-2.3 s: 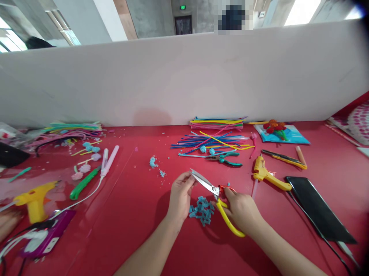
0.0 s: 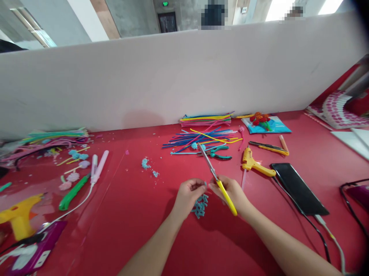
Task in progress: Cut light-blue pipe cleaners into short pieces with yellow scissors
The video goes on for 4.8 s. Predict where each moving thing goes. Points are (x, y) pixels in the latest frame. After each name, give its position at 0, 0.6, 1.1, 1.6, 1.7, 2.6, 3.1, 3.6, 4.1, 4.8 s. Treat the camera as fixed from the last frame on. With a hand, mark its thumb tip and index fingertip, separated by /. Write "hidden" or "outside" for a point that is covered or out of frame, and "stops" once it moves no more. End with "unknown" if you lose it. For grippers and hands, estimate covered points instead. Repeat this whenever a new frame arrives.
yellow and red handled scissors: (217, 178) (209, 187) (209, 188) (209, 188) (210, 188) (219, 175) (214, 179) (209, 188) stops
short light-blue pipe cleaner piece: (206, 184) (183, 171) (183, 170) (182, 170) (183, 170) (210, 188) (199, 178) (183, 170) stops
left hand: (206, 187)/(206, 186) (186, 175)/(186, 174) (185, 175)/(185, 174) (184, 174)/(185, 172) (184, 174)/(185, 172) (211, 191)/(212, 193) (200, 182)/(200, 180) (184, 174)/(185, 174) stops
right hand: (212, 187)/(216, 191) (210, 194)/(217, 191) (209, 194)/(217, 193) (211, 194)/(218, 194) (211, 194)/(218, 194) (212, 185)/(217, 191) (210, 190)/(218, 190) (210, 194)/(216, 192) stops

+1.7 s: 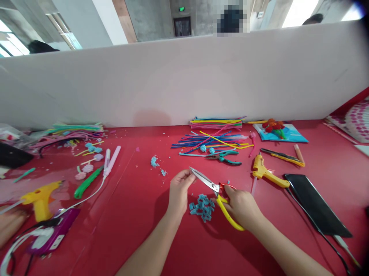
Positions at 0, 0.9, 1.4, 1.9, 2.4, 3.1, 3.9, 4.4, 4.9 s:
yellow and red handled scissors: (218, 192) (230, 179) (224, 184) (217, 192) (218, 191) (218, 191) (228, 180) (223, 187) (217, 191)
short light-blue pipe cleaner piece: (193, 171) (219, 192) (208, 181) (193, 171) (193, 171) (193, 171) (219, 192) (202, 176) (193, 170)
left hand: (194, 176)/(195, 173) (221, 195)/(221, 197) (209, 185)/(209, 183) (194, 175)/(195, 175) (194, 175)/(194, 174) (194, 175)/(194, 173) (218, 194)/(221, 195) (202, 179)/(202, 177) (194, 174)/(194, 174)
right hand: (219, 198)/(227, 199) (222, 189)/(226, 196) (220, 194)/(227, 195) (218, 199)/(225, 197) (218, 198)/(225, 197) (219, 197)/(227, 199) (220, 189)/(221, 193) (220, 196)/(227, 195) (219, 198)/(225, 197)

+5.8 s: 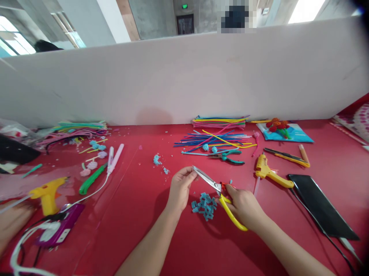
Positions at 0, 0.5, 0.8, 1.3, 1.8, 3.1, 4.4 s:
yellow and red handled scissors: (220, 191) (221, 191) (227, 186) (242, 175) (225, 183) (227, 178) (229, 186)
short light-blue pipe cleaner piece: (195, 169) (195, 168) (199, 173) (230, 184) hidden hidden hidden
left hand: (196, 173)/(197, 171) (196, 173)/(197, 171) (199, 175)/(200, 174) (227, 184)/(230, 184) (189, 165)/(195, 167) (184, 169)/(181, 157) (220, 192)/(221, 196)
right hand: (221, 198)/(228, 198) (221, 196)/(228, 198) (224, 192)/(233, 195) (238, 181)/(249, 187) (227, 191)/(234, 187) (231, 185)/(235, 178) (224, 194)/(225, 196)

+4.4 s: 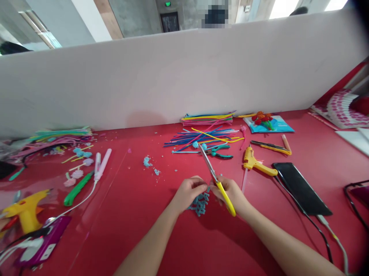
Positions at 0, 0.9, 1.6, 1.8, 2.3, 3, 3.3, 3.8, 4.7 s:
yellow and red handled scissors: (217, 181) (218, 178) (216, 180) (212, 182) (210, 186) (210, 186) (211, 187) (211, 187) (219, 176)
short light-blue pipe cleaner piece: (208, 188) (210, 186) (202, 178) (188, 171) (184, 168) (184, 168) (184, 169) (183, 169) (210, 185)
left hand: (208, 188)/(210, 192) (205, 186)/(204, 195) (203, 182)/(202, 181) (191, 174)/(190, 172) (186, 172)/(184, 172) (185, 172)/(183, 171) (185, 172)/(183, 171) (184, 173)/(182, 170) (211, 189)/(211, 189)

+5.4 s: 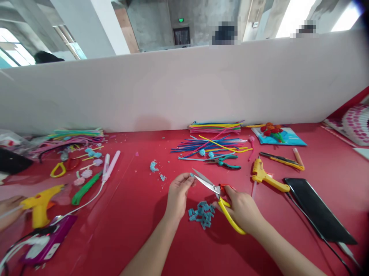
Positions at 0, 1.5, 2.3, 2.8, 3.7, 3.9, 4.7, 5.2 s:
yellow and red handled scissors: (219, 194) (218, 197) (230, 185) (229, 187) (227, 188) (220, 193) (217, 197) (217, 197)
short light-blue pipe cleaner piece: (192, 176) (193, 176) (212, 191) (219, 199) (212, 190) (198, 178) (191, 175) (191, 175)
left hand: (192, 179)/(193, 177) (192, 179)/(194, 178) (211, 192)/(214, 194) (220, 201)/(221, 204) (213, 193)/(213, 192) (199, 182)/(199, 180) (192, 179)/(193, 179) (192, 179)/(193, 179)
right hand: (220, 201)/(225, 199) (217, 203)/(226, 204) (221, 192)/(222, 198) (220, 198)/(222, 202) (222, 196)/(227, 200) (218, 202)/(225, 201) stops

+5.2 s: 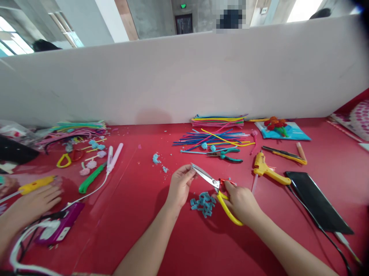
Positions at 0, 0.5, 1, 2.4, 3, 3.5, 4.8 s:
yellow and red handled scissors: (219, 188) (219, 189) (225, 184) (226, 181) (218, 187) (218, 187) (224, 184)
short light-blue pipe cleaner piece: (193, 166) (193, 167) (204, 176) (217, 188) (194, 167) (194, 167) (203, 172)
left hand: (195, 171)/(196, 170) (195, 171)/(195, 170) (205, 178)/(206, 177) (218, 190)/(219, 191) (195, 171)/(196, 171) (195, 171)/(195, 170) (202, 174)/(203, 173)

